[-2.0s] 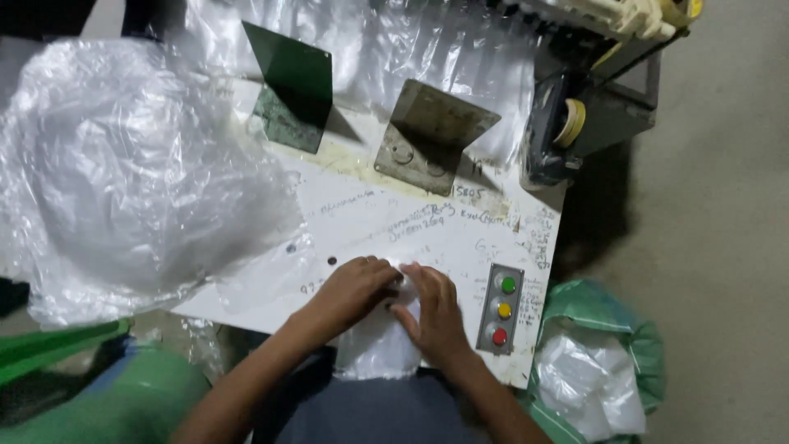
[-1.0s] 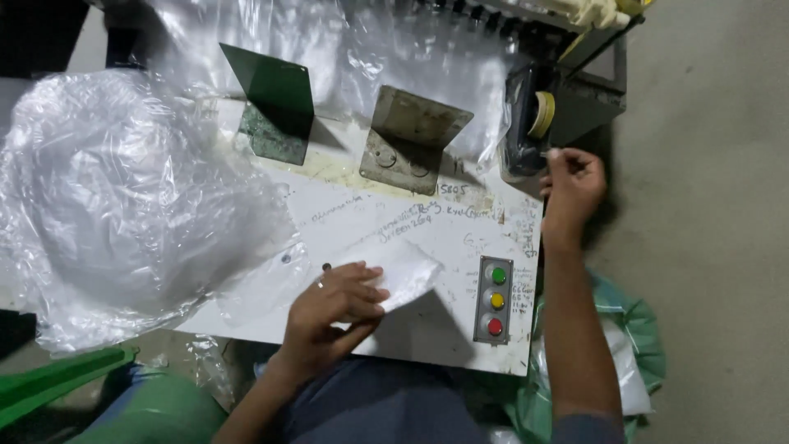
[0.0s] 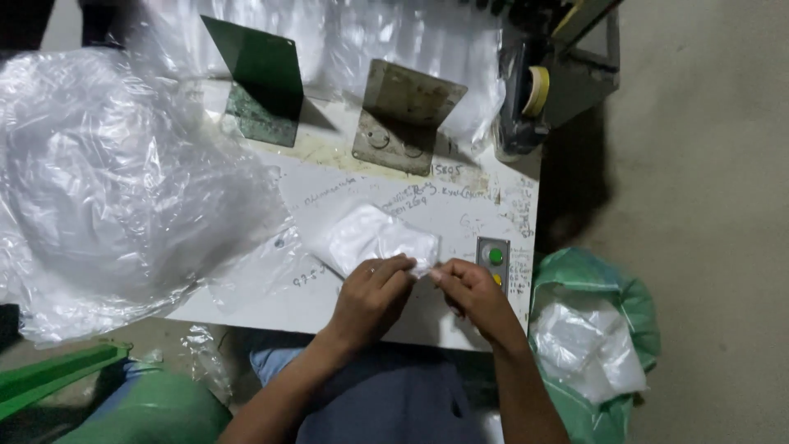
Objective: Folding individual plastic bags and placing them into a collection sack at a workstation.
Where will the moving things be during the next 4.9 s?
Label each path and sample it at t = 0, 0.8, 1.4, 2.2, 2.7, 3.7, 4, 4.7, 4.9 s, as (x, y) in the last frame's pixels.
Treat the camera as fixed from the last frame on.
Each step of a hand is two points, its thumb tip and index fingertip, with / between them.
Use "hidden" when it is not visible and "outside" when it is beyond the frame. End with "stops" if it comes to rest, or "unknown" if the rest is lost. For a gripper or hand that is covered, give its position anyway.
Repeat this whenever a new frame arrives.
small folded plastic bag packet: (380, 243) (486, 289) (600, 337) (587, 333) (587, 333) (587, 333) (587, 333) hidden hidden
stack of clear plastic bags: (240, 31) (240, 31) (240, 31) (240, 31) (240, 31) (240, 31) (240, 31) (240, 31) outside
left hand: (419, 279)/(411, 286) (380, 272)/(382, 257) (397, 272)/(394, 267) (392, 267)/(384, 243) (394, 268)/(388, 246) (392, 260)/(384, 231) (391, 259)/(384, 230) (176, 57)/(209, 81) (151, 6)/(202, 59)
right hand: (428, 273)/(434, 292) (509, 296)/(527, 287) (566, 322)/(575, 319) (397, 219)/(396, 213) (397, 217)/(398, 206) (405, 217)/(405, 209) (392, 218)/(395, 200) (503, 159)/(500, 157) (514, 109)/(496, 130)

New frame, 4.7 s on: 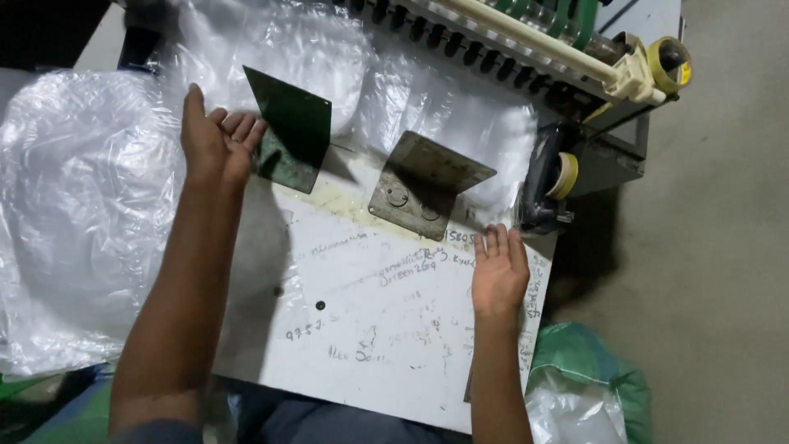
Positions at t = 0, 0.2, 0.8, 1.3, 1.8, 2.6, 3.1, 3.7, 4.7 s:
stack of clear plastic bags: (454, 117) (455, 121) (544, 147) (636, 245) outside (386, 421) (374, 370) (452, 371) (394, 386)
stack of clear plastic bags: (271, 59) (273, 60) (166, 30) (386, 290) (365, 276) stops
single clear plastic bag: hidden hidden hidden hidden hidden (255, 322) (255, 322) (255, 322) (302, 365)
left hand: (196, 93)/(226, 115) (178, 46)/(223, 91) (222, 30)/(205, 32) (370, 271)/(369, 270) outside/(358, 412) (351, 423)/(335, 385) (364, 379)/(369, 359) outside (314, 345)/(322, 358)
right hand: (516, 236)/(512, 229) (533, 186)/(511, 196) (546, 169)/(572, 159) (674, 276)/(705, 245) outside (398, 413)/(373, 398) (382, 419)/(383, 383) (437, 389)/(460, 354) (383, 392)/(394, 372)

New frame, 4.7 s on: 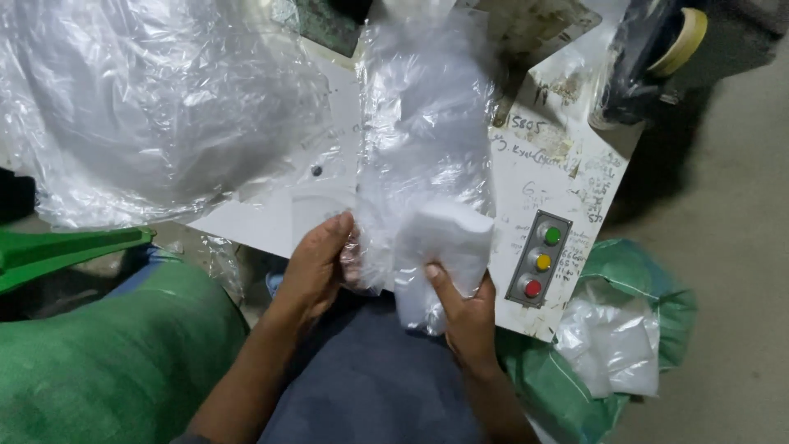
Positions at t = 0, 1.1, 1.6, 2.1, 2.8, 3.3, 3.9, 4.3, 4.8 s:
stack of clear plastic bags: (441, 265) (452, 244) (439, 247) (446, 247) (446, 247) (446, 247) (494, 232) (585, 205) (447, 213)
stack of clear plastic bags: (429, 130) (429, 130) (429, 130) (456, 154) (408, 334) (400, 312) (443, 240) (431, 221) (434, 218)
single clear plastic bag: (345, 234) (462, 254) (452, 246) (451, 252) (451, 252) (451, 252) (494, 233) (586, 205) (457, 212)
left hand: (357, 217)/(365, 233) (483, 331)/(495, 317) (416, 233)/(416, 200) (450, 122)/(437, 120) (372, 357)/(345, 371) (375, 288)/(352, 249) (453, 260)/(429, 205) (398, 266)/(405, 250) (432, 224)/(439, 187)
right hand: (428, 271)/(440, 254) (472, 289)/(484, 258) (491, 244)/(499, 224) (565, 133)/(511, 119) (433, 339)/(415, 312) (469, 340)/(418, 270) (468, 264)/(484, 242) (561, 246)/(600, 231) (419, 235)/(434, 203)

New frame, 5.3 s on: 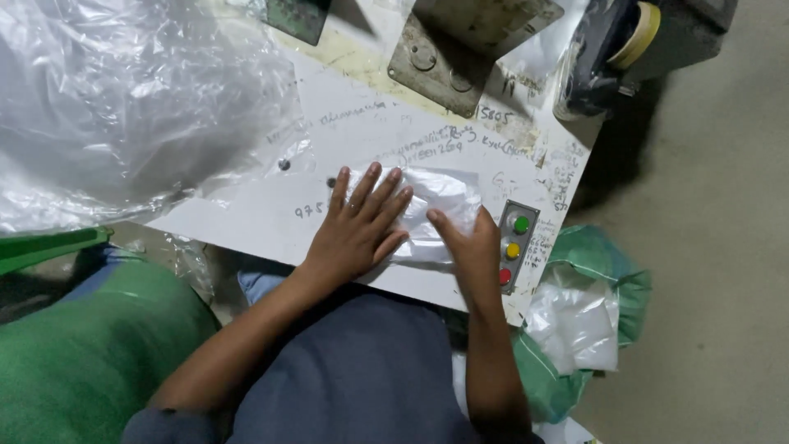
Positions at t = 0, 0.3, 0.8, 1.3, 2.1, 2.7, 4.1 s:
stack of clear plastic bags: (419, 216) (419, 263) (450, 240) (439, 262) (441, 263) (410, 197) (403, 216)
stack of clear plastic bags: (413, 220) (413, 272) (447, 245) (437, 265) (439, 266) (410, 197) (403, 215)
single clear plastic bag: (425, 216) (418, 263) (450, 240) (439, 262) (441, 263) hidden hidden
single clear plastic bag: hidden (254, 145) (254, 145) (320, 162) (396, 208) (419, 205) (406, 212)
left hand: (412, 238)/(412, 190) (378, 270)/(373, 219) (309, 192)/(294, 180) (328, 192)/(321, 191) (411, 252)/(411, 248) (497, 319)/(490, 308) (396, 191)/(397, 175)
right hand: (425, 211)/(458, 211) (437, 285)/(452, 269) (430, 268)/(442, 247) (429, 254)/(440, 230) (435, 273)/(437, 255) (466, 247)/(445, 243) (362, 258)/(378, 232)

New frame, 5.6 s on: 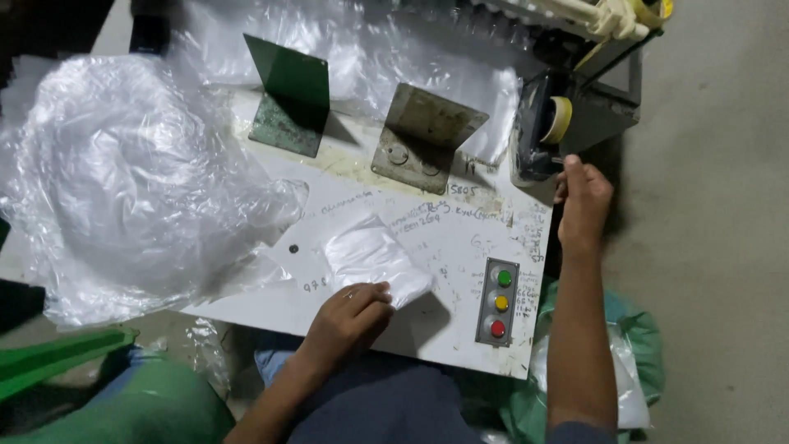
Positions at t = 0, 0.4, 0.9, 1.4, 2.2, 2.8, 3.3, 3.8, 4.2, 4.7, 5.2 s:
stack of clear plastic bags: (376, 263) (380, 259) (419, 302) (410, 310) (590, 367) (621, 363) (621, 363) (621, 363) (621, 363) hidden hidden
stack of clear plastic bags: (376, 263) (380, 259) (419, 302) (410, 310) (590, 367) (621, 363) (621, 363) (621, 363) (621, 363) hidden hidden
single clear plastic bag: (376, 263) (380, 259) (419, 302) (410, 310) (590, 367) (621, 363) (621, 363) (621, 363) (621, 363) hidden hidden
open green woven sack: (602, 370) (602, 370) (602, 370) (602, 370) (602, 370) (614, 338) (595, 366) (583, 358) (565, 347) stops
left hand: (394, 305)/(388, 312) (411, 304)/(401, 310) (405, 273)/(394, 268) (396, 292)/(392, 269) (397, 285)/(397, 276) (405, 288)/(403, 282) (406, 282)/(408, 273) (403, 275)/(404, 267) (391, 219)/(397, 196) (384, 205)/(378, 179) (189, 45)/(229, 84)
right hand: (563, 160)/(557, 182) (494, 249)/(485, 265) (425, 273)/(455, 263) (415, 299)/(433, 285) (543, 360)/(544, 364) (615, 385)/(592, 384) outside unknown

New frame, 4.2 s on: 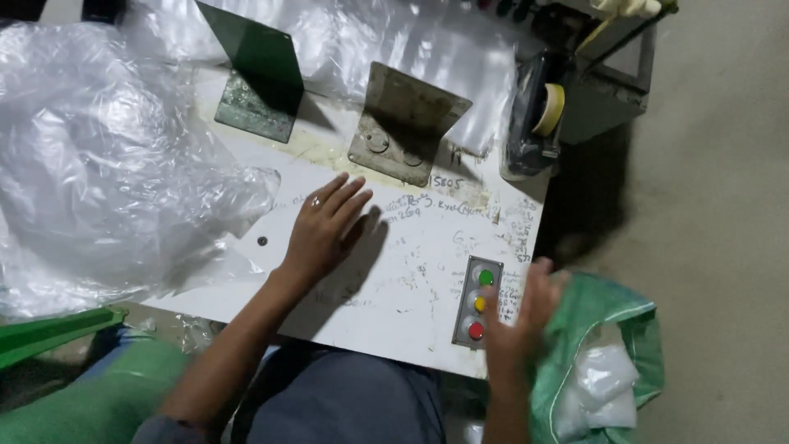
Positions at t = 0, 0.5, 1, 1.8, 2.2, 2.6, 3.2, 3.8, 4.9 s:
stack of clear plastic bags: (240, 35) (240, 35) (240, 35) (233, 3) (163, 0) (359, 226) (347, 220) stops
stack of clear plastic bags: (432, 55) (432, 55) (432, 55) (427, 46) (587, 89) (560, 168) (356, 367) (369, 367) (432, 325)
left hand: (367, 220)/(373, 196) (360, 205)/(355, 176) (143, 28)/(198, 70) outside/(207, 3) (170, 19)/(155, 4) (342, 193)/(323, 172) (323, 402)/(342, 389) (332, 359)/(322, 321) (303, 281)/(297, 277)
right hand: (488, 290)/(531, 270) (354, 226)/(368, 192) (519, 150)/(498, 157) (478, 83)/(479, 92) (573, 128)/(606, 111) (607, 198)/(647, 181) (412, 375)/(409, 342) (407, 374)/(395, 337) (417, 337)/(434, 310)

